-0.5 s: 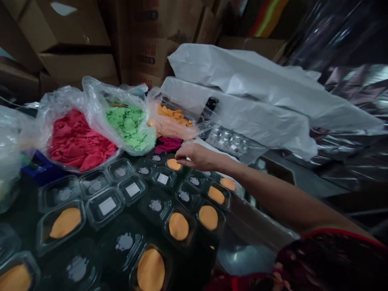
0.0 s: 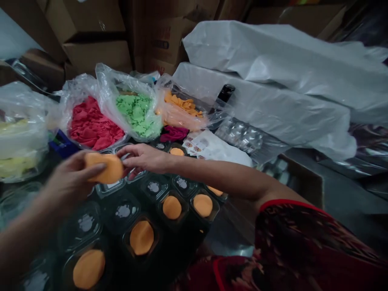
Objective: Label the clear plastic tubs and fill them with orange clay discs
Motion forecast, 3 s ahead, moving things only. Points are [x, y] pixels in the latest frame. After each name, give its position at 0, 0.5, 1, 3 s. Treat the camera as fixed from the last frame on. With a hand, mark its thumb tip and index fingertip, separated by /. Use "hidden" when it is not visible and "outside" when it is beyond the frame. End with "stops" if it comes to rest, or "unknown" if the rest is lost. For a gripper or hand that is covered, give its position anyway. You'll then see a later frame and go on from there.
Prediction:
stack of orange clay discs: hidden [153, 168] [141, 169] [76, 189]
orange clay disc: hidden hidden [169, 164] [161, 169]
right hand: [123, 164]/[119, 160] [164, 166]/[158, 158] [174, 157]/[168, 155] [160, 166]/[162, 169]

